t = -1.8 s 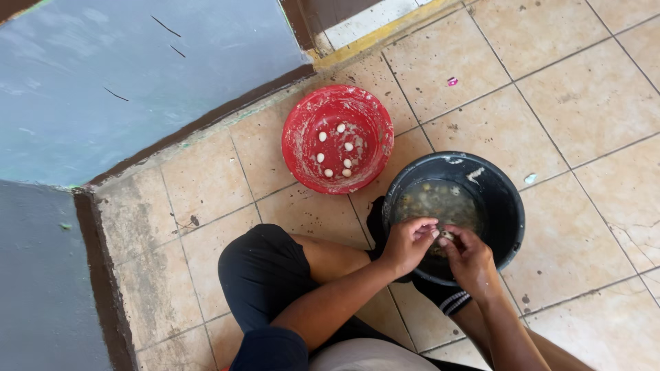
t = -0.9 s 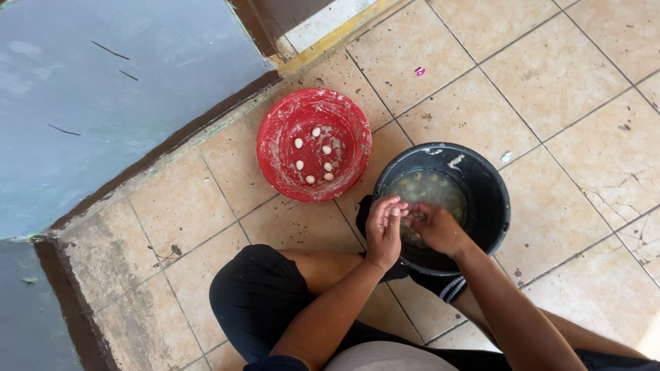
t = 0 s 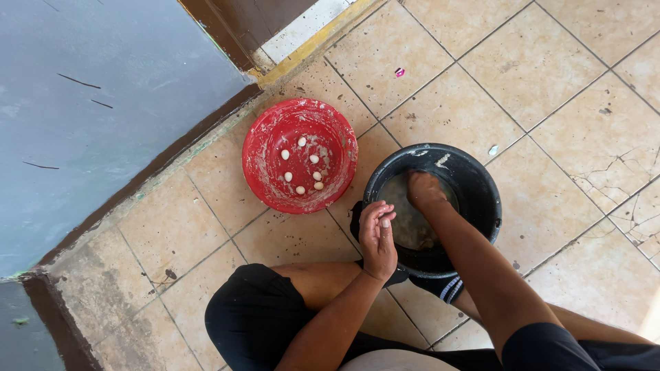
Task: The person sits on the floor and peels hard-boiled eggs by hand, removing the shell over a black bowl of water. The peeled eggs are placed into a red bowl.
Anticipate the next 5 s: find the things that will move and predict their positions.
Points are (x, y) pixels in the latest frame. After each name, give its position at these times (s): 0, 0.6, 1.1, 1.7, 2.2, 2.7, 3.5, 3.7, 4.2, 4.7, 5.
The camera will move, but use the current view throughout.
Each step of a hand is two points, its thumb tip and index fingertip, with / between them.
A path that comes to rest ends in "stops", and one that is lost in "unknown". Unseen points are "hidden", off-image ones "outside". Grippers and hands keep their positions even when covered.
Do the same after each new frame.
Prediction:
small speckled egg: hidden (428, 233) (428, 234) (434, 232) (437, 234) (432, 232) (435, 233) (434, 231) (432, 233) (435, 210) hidden
left hand: (386, 218)/(389, 206) (422, 238)/(424, 229) (426, 239)/(427, 228) (431, 235)/(434, 224) (436, 238)/(439, 226) (431, 234)/(437, 223) (435, 241)/(435, 226) (433, 239)/(434, 225) (426, 233)/(433, 224) (427, 228)/(430, 217) (422, 227)/(417, 211)
right hand: (414, 186)/(415, 180) (434, 231)/(432, 228) (437, 233)/(433, 230) (444, 233)/(438, 228) (448, 233)/(448, 229) (463, 229)/(460, 221) (447, 234)/(449, 231) (445, 235)/(451, 230) (446, 236)/(446, 235) (451, 236)/(450, 232) (485, 218)/(478, 212)

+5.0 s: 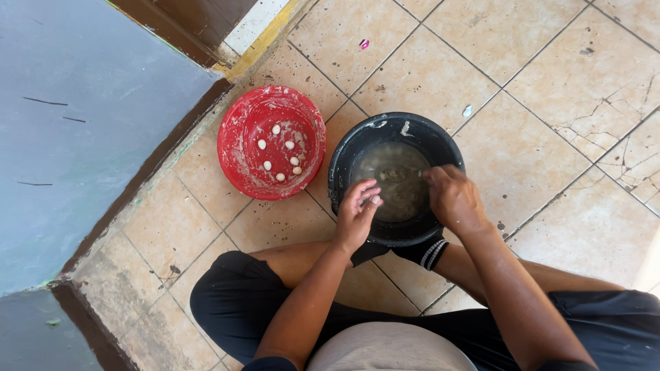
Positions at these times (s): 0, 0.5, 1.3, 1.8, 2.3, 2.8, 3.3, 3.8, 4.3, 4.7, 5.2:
left hand: (378, 197)/(375, 181) (365, 188)/(369, 175) (385, 213)/(387, 202) (393, 216)/(393, 204) (393, 214)/(396, 203) (388, 211)/(397, 202) (398, 220)/(398, 205) (389, 211)/(399, 200) (396, 214)/(400, 206) (399, 218)/(399, 210) (393, 216)/(402, 208)
right hand: (435, 181)/(428, 176) (396, 191)/(394, 189) (397, 214)/(396, 209) (397, 210)/(402, 204) (403, 211)/(408, 207) (418, 199)/(416, 197) (402, 211)/(403, 204) (406, 211)/(408, 208) (403, 210)/(403, 207) (402, 214)/(400, 207) (410, 206)/(406, 204)

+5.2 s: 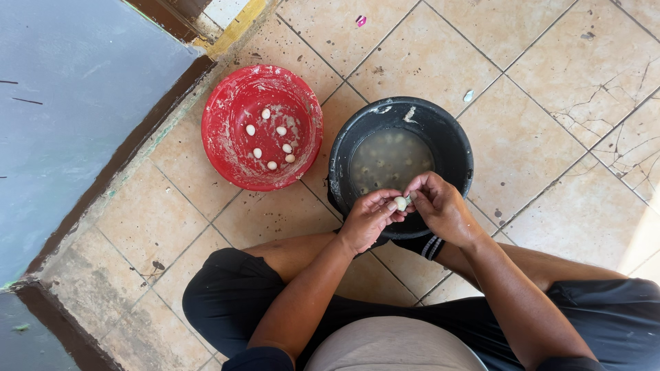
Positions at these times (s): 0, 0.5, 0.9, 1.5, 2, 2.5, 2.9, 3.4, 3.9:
small speckled egg: (400, 203) (397, 196) (398, 199) (388, 197) (377, 185) (368, 174) (371, 172) (367, 175) (366, 175)
left hand: (395, 204)/(403, 195) (390, 201)/(397, 185) (401, 208)/(402, 190) (401, 204)/(401, 188) (396, 198)/(391, 179) (395, 188)/(396, 178) (388, 188)/(391, 175) (392, 191)/(385, 178) (386, 187)/(385, 175)
right hand: (413, 193)/(409, 192) (406, 196)/(403, 189) (405, 198)/(403, 190) (408, 197)/(409, 191) (402, 187)/(406, 186) (422, 181)/(423, 180) (419, 179)/(420, 174) (405, 190)/(406, 182) (404, 192)/(407, 183)

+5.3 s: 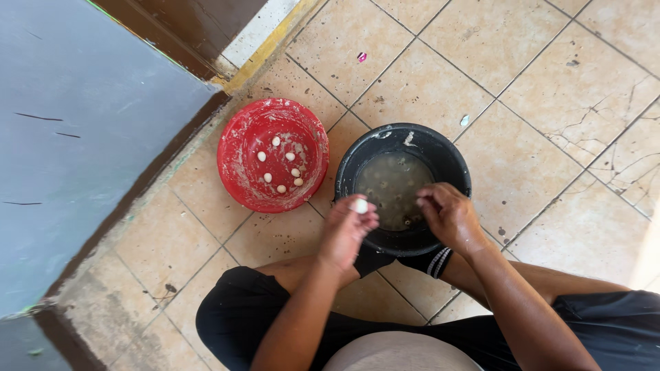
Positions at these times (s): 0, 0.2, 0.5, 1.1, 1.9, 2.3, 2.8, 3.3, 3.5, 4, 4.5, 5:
small speckled egg: (360, 206) (280, 180) stops
left hand: (355, 204)/(363, 198) (273, 178)/(273, 177) (261, 178)/(270, 178) (348, 203)/(347, 191) (396, 218)/(394, 204) (398, 219)/(399, 205) (396, 219)/(399, 206) (397, 220)/(402, 207) (391, 216)/(398, 203) stops
right hand: (420, 200)/(421, 195) (428, 199)/(425, 194) (407, 226)/(400, 226) (402, 212)/(401, 204) (404, 213)/(407, 205) (405, 212)/(409, 204) (407, 213)/(409, 208) (407, 213)/(409, 206) (411, 208)/(410, 204) (406, 213)/(411, 205) (406, 217)/(404, 210) (408, 212)/(409, 208)

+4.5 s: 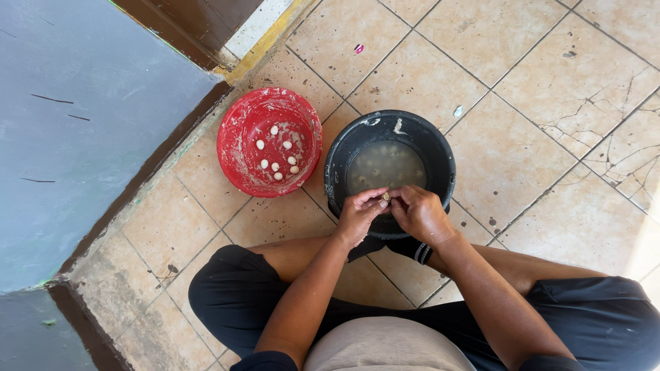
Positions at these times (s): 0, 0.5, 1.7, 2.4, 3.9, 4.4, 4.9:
right hand: (393, 201)/(392, 194) (397, 196)/(399, 192) (406, 194)/(408, 191) (400, 201)/(401, 199) (401, 203)/(401, 199) (417, 191)/(413, 186) (394, 193)/(389, 189)

